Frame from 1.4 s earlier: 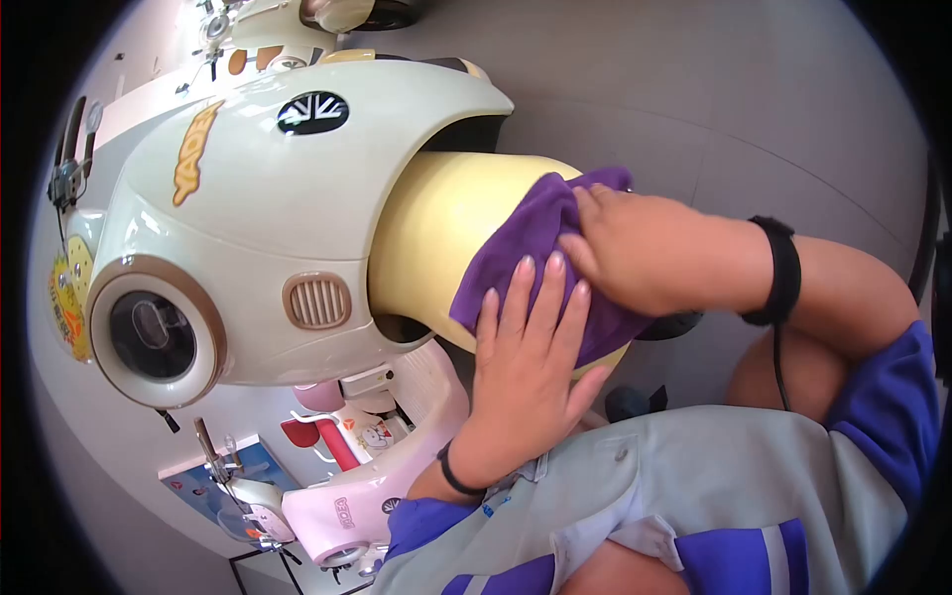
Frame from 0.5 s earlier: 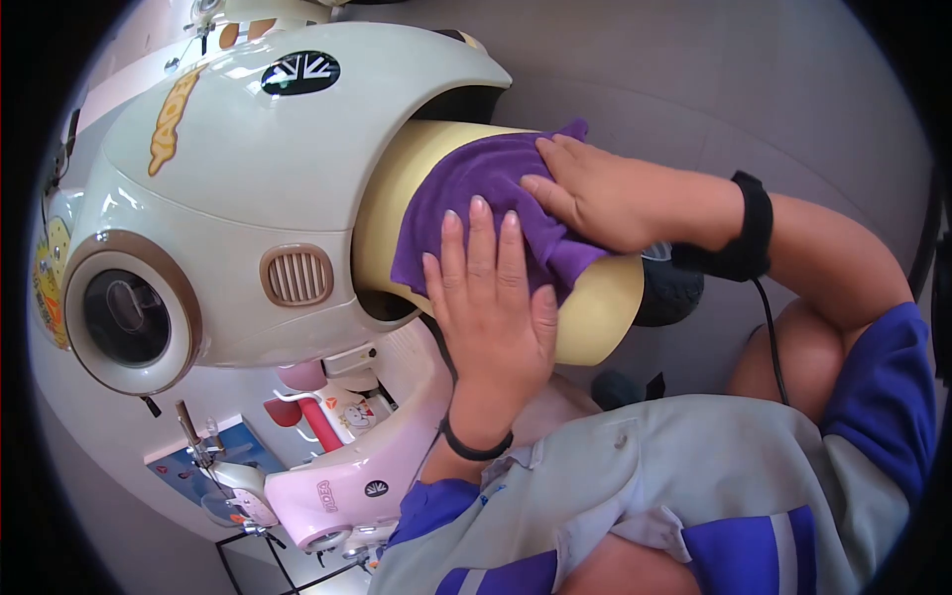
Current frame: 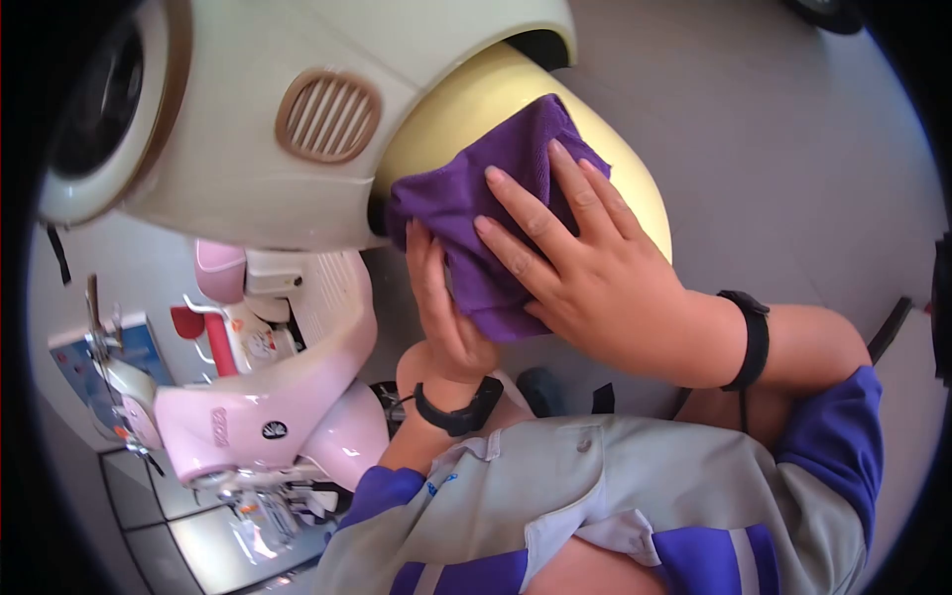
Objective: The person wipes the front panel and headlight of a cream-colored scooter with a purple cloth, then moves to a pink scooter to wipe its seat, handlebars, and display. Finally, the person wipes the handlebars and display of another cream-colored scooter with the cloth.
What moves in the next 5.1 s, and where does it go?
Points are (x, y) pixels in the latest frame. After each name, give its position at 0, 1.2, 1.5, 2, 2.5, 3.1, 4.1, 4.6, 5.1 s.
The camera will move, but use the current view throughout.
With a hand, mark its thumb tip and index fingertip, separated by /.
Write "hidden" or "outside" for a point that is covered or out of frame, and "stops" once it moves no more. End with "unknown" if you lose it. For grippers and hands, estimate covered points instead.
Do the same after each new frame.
purple cloth: (498, 211) (434, 254) (471, 279) (452, 261) (475, 249) (489, 244) (463, 259) (473, 248) (539, 230)
left hand: (486, 302)/(436, 231) (465, 251)/(431, 220) (511, 284)/(475, 249) (495, 267)/(449, 244) (492, 287)/(445, 246) (510, 309)/(495, 258) (482, 278)/(447, 229) (498, 296)/(472, 244) (551, 308)/(559, 276)
right hand: (542, 295)/(490, 223) (447, 303)/(429, 293) (474, 329)/(464, 321) (463, 311)/(436, 300) (517, 243)/(485, 213) (537, 266)/(512, 231) (500, 317)/(467, 288) (527, 276)/(495, 246) (637, 212)/(654, 200)

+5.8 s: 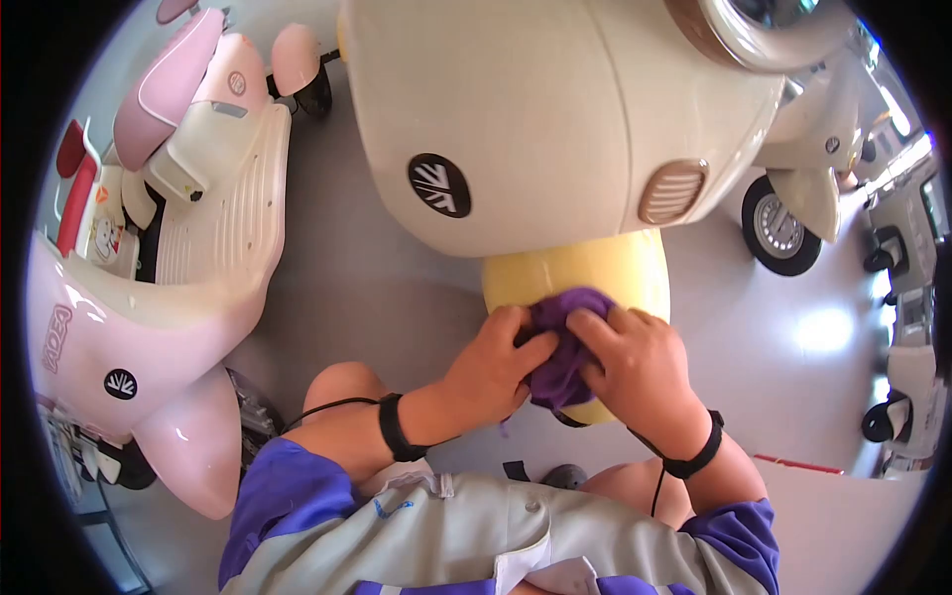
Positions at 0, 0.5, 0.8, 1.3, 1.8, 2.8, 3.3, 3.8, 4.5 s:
purple cloth: (564, 342) (459, 92) (466, 224) (432, 148) (508, 65) hidden hidden hidden hidden
left hand: (527, 369)/(556, 338) (441, 143)/(444, 66) (454, 254)/(478, 225) (460, 205)/(456, 119) (526, 139)/(525, 23) unknown
right hand: (588, 360)/(576, 325) (557, 148)/(513, 60) (533, 266)/(504, 239) (510, 197)/(471, 148) (587, 163)/(581, 70) unknown

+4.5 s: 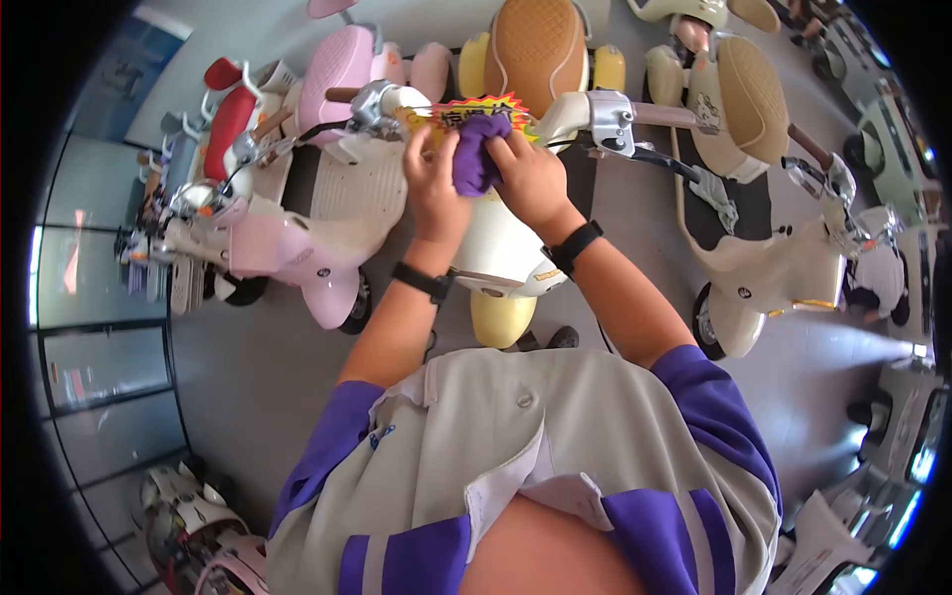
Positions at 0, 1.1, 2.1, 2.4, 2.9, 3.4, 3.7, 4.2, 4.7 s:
purple cloth: (478, 152) (641, 113) (819, 182) (801, 162) (684, 71) (638, 58) (625, 94) (650, 92) (681, 101)
left hand: (462, 162)/(449, 130) (629, 132)/(639, 102) (815, 184)/(822, 180) (792, 169)/(797, 159) (682, 88)/(681, 70) (635, 95)/(628, 56) (640, 136)/(629, 103) (661, 130)/(653, 91) (687, 141)/(687, 104)
right hand: (492, 167)/(492, 150) (661, 140)/(661, 121) (820, 206)/(830, 184) (805, 181)/(808, 157) (696, 84)/(682, 56) (654, 61)/(640, 40) (657, 102)/(640, 88) (677, 95)/(665, 84) (705, 109)/(691, 94)

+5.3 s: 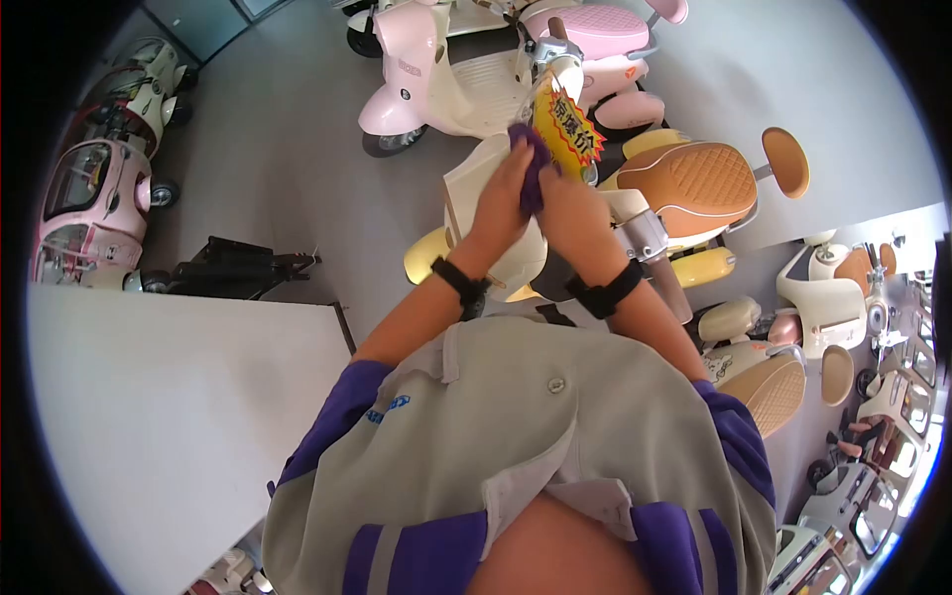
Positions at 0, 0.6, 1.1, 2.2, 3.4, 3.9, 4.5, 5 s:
purple cloth: (531, 168) (503, 161) (474, 184) (487, 156) (546, 143) (545, 150) (523, 151) (520, 141)
left hand: (532, 192)/(529, 150) (504, 172)/(503, 140) (456, 194)/(469, 164) (478, 165)/(480, 144) (569, 161)/(548, 105) (569, 164)/(562, 126) (546, 161)/(541, 132) (539, 151)/(540, 123)
right hand: (546, 198)/(548, 187) (501, 187)/(510, 163) (480, 208)/(486, 197) (480, 175)/(488, 159) (547, 189)/(553, 161) (549, 194)/(556, 167) (528, 194)/(530, 171) (527, 179)/(529, 164)

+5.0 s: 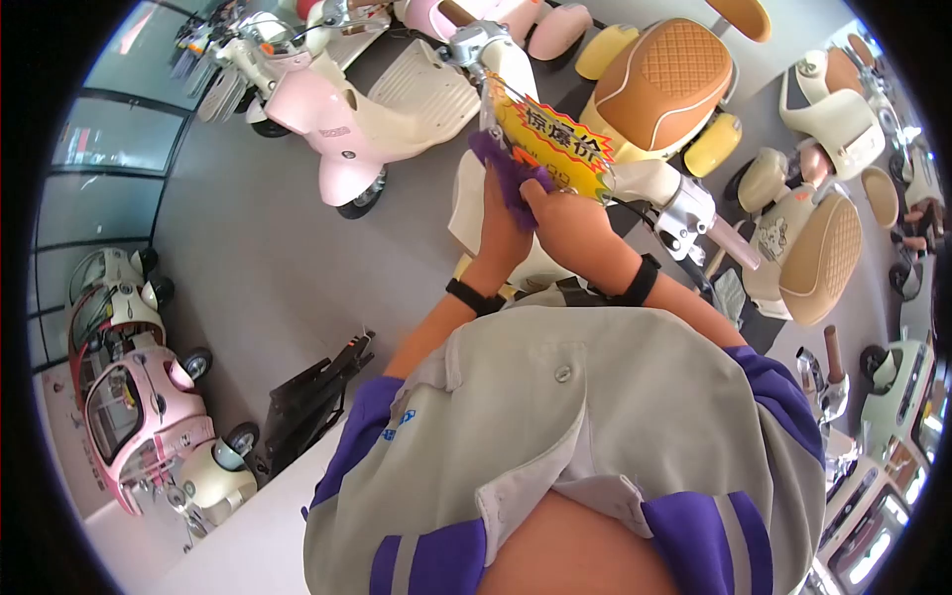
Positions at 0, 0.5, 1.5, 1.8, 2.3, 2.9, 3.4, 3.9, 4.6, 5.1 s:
purple cloth: (510, 176) (551, 203) (709, 228) (702, 235) (528, 230) (437, 242) (271, 206) (249, 98) (279, 89) (277, 94)
left hand: (537, 175)/(518, 142) (538, 209)/(520, 182) (715, 266)/(726, 248) (681, 279)/(690, 253) (524, 264)/(521, 241) (413, 251)/(409, 232) (251, 233)/(252, 222) (216, 103)/(228, 103) (268, 84)/(263, 77) (279, 108)/(273, 90)
right hand: (543, 212)/(534, 194) (605, 219)/(596, 204) (736, 224)/(734, 208) (734, 239)/(732, 226) (559, 266)/(536, 244) (480, 233)/(459, 218) (288, 154)/(272, 147) (271, 69)/(274, 60) (281, 93)/(281, 87) (284, 111)/(281, 90)

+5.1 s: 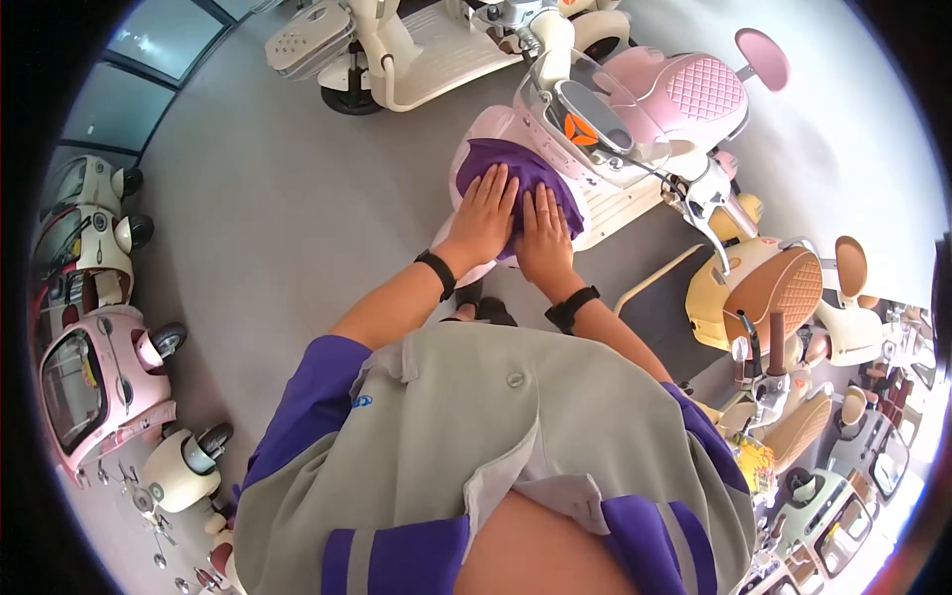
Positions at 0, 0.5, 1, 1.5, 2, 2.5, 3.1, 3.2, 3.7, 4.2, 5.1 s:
purple cloth: (516, 190) (491, 165) (503, 165) (491, 170) (511, 176) (504, 177) (495, 170) (493, 165) (496, 171) (532, 190) (607, 130)
left hand: (510, 217)/(514, 180) (486, 161)/(480, 137) (506, 210)/(507, 169) (476, 156)/(477, 139) (517, 195)/(510, 160) (497, 178)/(489, 152) (510, 139)/(517, 122) (506, 127)/(509, 117) (473, 169)/(468, 155) (510, 151)/(512, 144) (596, 161)/(613, 112)
right hand: (522, 233)/(529, 193) (489, 169)/(492, 137) (513, 219)/(519, 181) (475, 157)/(477, 129) (525, 211)/(520, 174) (506, 203)/(501, 163) (482, 182)/(493, 141) (472, 168)/(482, 131) (475, 226)/(464, 178) (556, 201)/(543, 186) (631, 186)/(624, 165)

